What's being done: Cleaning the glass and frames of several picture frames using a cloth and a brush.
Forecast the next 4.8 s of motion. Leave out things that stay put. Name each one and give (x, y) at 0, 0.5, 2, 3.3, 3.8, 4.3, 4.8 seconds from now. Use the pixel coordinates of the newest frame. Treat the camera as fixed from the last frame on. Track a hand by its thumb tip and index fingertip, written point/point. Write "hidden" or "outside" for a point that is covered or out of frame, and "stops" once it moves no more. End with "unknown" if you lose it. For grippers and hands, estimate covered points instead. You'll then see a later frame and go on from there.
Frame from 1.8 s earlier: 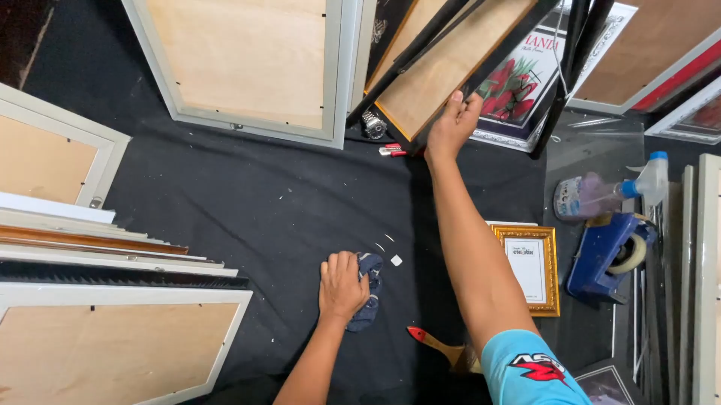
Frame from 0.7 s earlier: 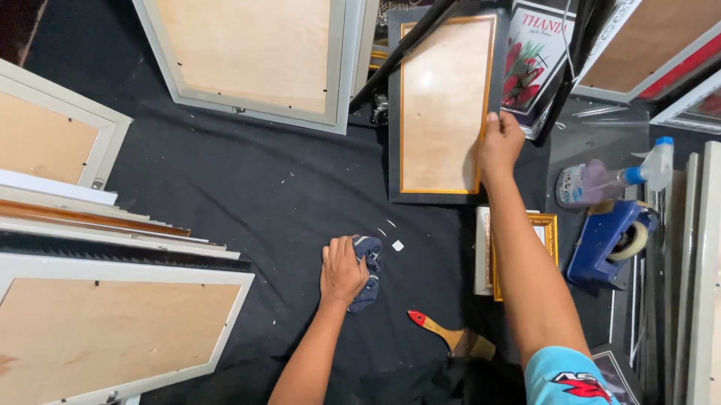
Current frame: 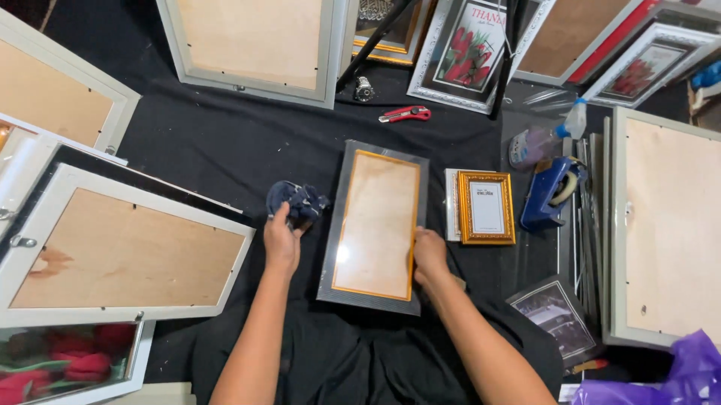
dark grey picture frame with gold inner trim: (376, 226) (358, 228) (353, 288) (357, 212) (362, 212) (365, 203) (366, 205)
dark blue checked cloth: (295, 202) (306, 227) (352, 265) (418, 170) (423, 207) (344, 236) (392, 197)
left hand: (287, 200)/(294, 198) (306, 232)/(307, 227) (336, 270)/(331, 266) (324, 246)/(294, 252) (310, 223)/(299, 210) (315, 245)/(302, 216) (318, 242)/(294, 213)
right hand: (410, 226)/(403, 228) (386, 237)/(383, 237) (374, 258)/(367, 246) (429, 180)/(433, 172) (439, 212)/(435, 199) (336, 275)/(328, 250) (370, 224)/(383, 203)

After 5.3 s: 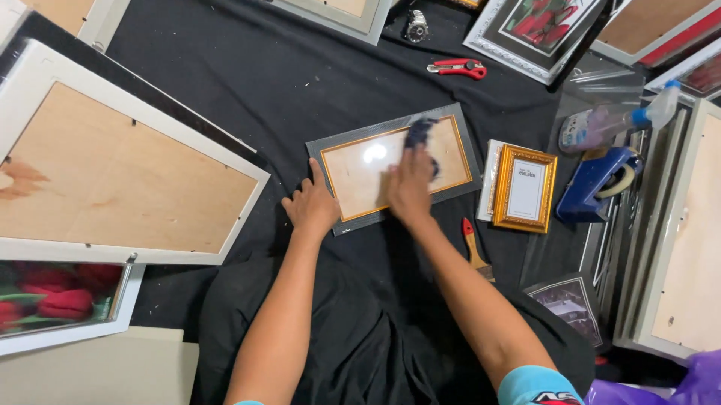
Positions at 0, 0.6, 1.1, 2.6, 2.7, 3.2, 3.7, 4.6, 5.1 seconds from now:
dark grey picture frame with gold inner trim: (394, 168) (390, 169) (391, 166) (395, 165) (393, 165) (380, 163) (377, 168) (392, 176) (389, 179)
dark blue checked cloth: (420, 142) (437, 117) (404, 104) (394, 191) (381, 201) (435, 181) (466, 142) (385, 216) (440, 188)
left hand: (333, 200)/(312, 162) (332, 198)/(310, 162) (333, 198)/(310, 161) (338, 195)/(312, 182) (336, 193)/(312, 181) (312, 179)/(296, 156) (313, 181)/(291, 158) (322, 190)/(310, 174) (320, 190)/(308, 178)
right hand: (394, 167)/(407, 149) (403, 134)/(423, 118) (409, 137)/(414, 113) (391, 226)/(389, 201) (374, 236)/(373, 213) (444, 197)/(458, 186) (474, 153)/(471, 131) (341, 237)/(340, 224) (456, 210)/(458, 187)

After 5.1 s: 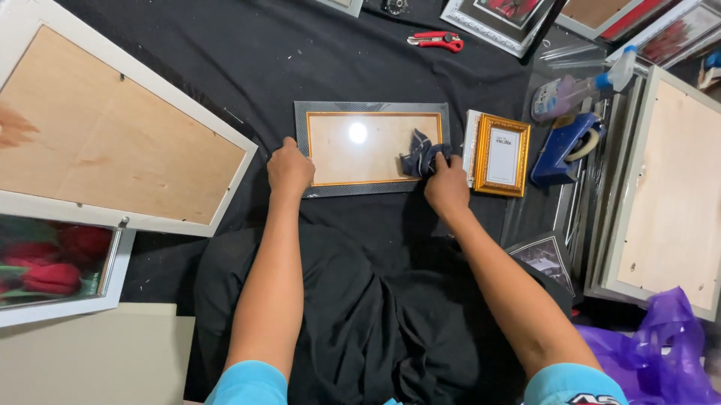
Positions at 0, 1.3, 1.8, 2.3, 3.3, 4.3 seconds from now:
dark blue checked cloth: (422, 156) (331, 108) (334, 132) (416, 100) (431, 158) (341, 165)
left hand: (306, 160)/(293, 149) (287, 157)/(277, 142) (298, 147)/(284, 129) (314, 161)/(288, 135) (312, 157)/(296, 140) (292, 157)/(287, 146)
right hand: (438, 177)/(439, 155) (305, 120)/(303, 99) (313, 170)/(301, 147) (421, 116)/(429, 97) (424, 174)/(430, 159) (330, 187)/(326, 170)

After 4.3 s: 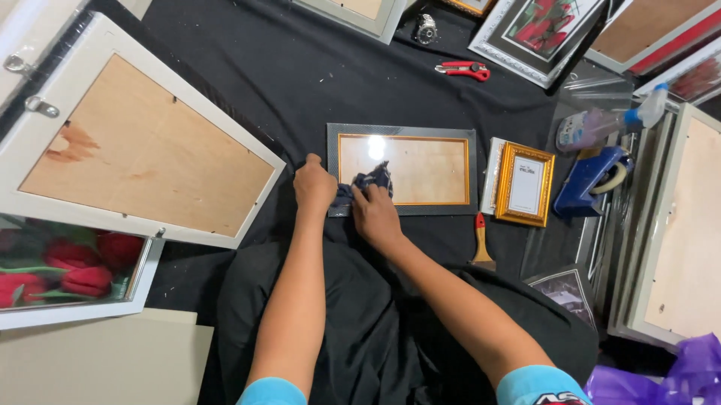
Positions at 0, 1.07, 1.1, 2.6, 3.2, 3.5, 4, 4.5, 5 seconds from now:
dark grey picture frame with gold inner trim: (402, 170) (398, 172) (400, 171) (398, 168) (399, 169) (401, 169) (401, 170) (406, 166) (419, 154)
dark blue checked cloth: (367, 183) (339, 130) (338, 128) (440, 177) (421, 136) (474, 184) (461, 213) (486, 191) (537, 174)
left hand: (321, 173)/(317, 162) (331, 181)/(310, 162) (330, 181)/(309, 162) (336, 174)/(314, 160) (323, 165)/(316, 163) (335, 165)/(318, 162) (341, 163)/(324, 164) (339, 154)/(326, 155) (342, 148)/(340, 145)
right hand: (355, 204)/(353, 187) (342, 165)/(335, 141) (338, 168)/(332, 141) (450, 190)/(457, 179) (423, 148)/(421, 122) (477, 184)/(477, 181) (465, 184)/(474, 189) (486, 174)/(490, 177) (544, 154)/(530, 161)

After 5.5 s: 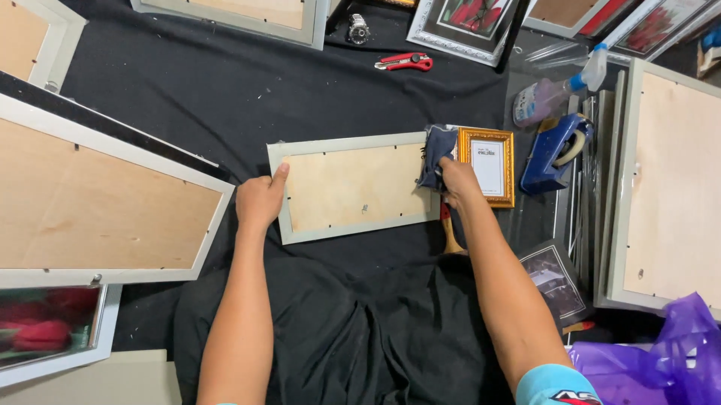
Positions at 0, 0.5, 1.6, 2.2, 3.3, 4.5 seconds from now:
dark blue checked cloth: (436, 155) (421, 158) (314, 199) (360, 179) (308, 156) (418, 131)
left hand: (283, 164)/(275, 201) (289, 174)/(269, 181) (283, 190)/(280, 176) (292, 200)/(275, 177) (284, 199)/(275, 162) (296, 197)/(277, 163)
right hand: (440, 164)/(441, 168) (431, 161)/(437, 157) (301, 229)/(292, 212) (343, 212)/(341, 195) (303, 180)/(296, 165) (422, 149)/(419, 136)

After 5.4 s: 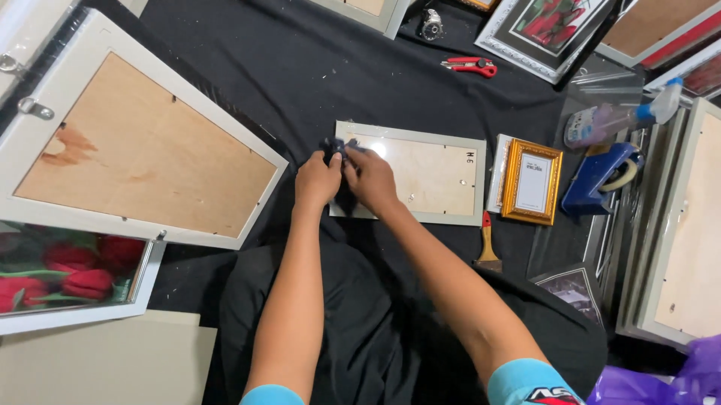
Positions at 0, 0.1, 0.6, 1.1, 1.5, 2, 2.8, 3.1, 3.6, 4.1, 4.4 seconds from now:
dark blue checked cloth: (341, 154) (349, 147) (350, 162) (475, 200) (353, 172) (467, 147) (382, 166) (470, 151) (485, 136) stops
wooden paintbrush with red tip: (488, 244) (488, 244) (488, 244) (488, 244) (488, 244) (488, 244) (488, 244) (488, 244) (500, 249) (531, 247) (521, 221)
left hand: (335, 154)/(322, 155) (335, 146)/(320, 152) (337, 159)/(326, 150) (354, 177)/(341, 157) (341, 177)/(337, 159) (356, 188)/(339, 156) (358, 189)/(338, 157) (361, 194)/(340, 156) (364, 213)/(336, 159) (358, 213)/(325, 170) (371, 235)/(322, 182)
right hand: (346, 166)/(345, 152) (350, 170)/(342, 155) (345, 192)/(338, 174) (484, 216)/(487, 220) (349, 203)/(348, 184) (472, 162)/(472, 147) (380, 168)/(373, 158) (479, 139)/(483, 127) (480, 245)/(490, 243) (504, 216)/(514, 212) (484, 192)/(476, 178)

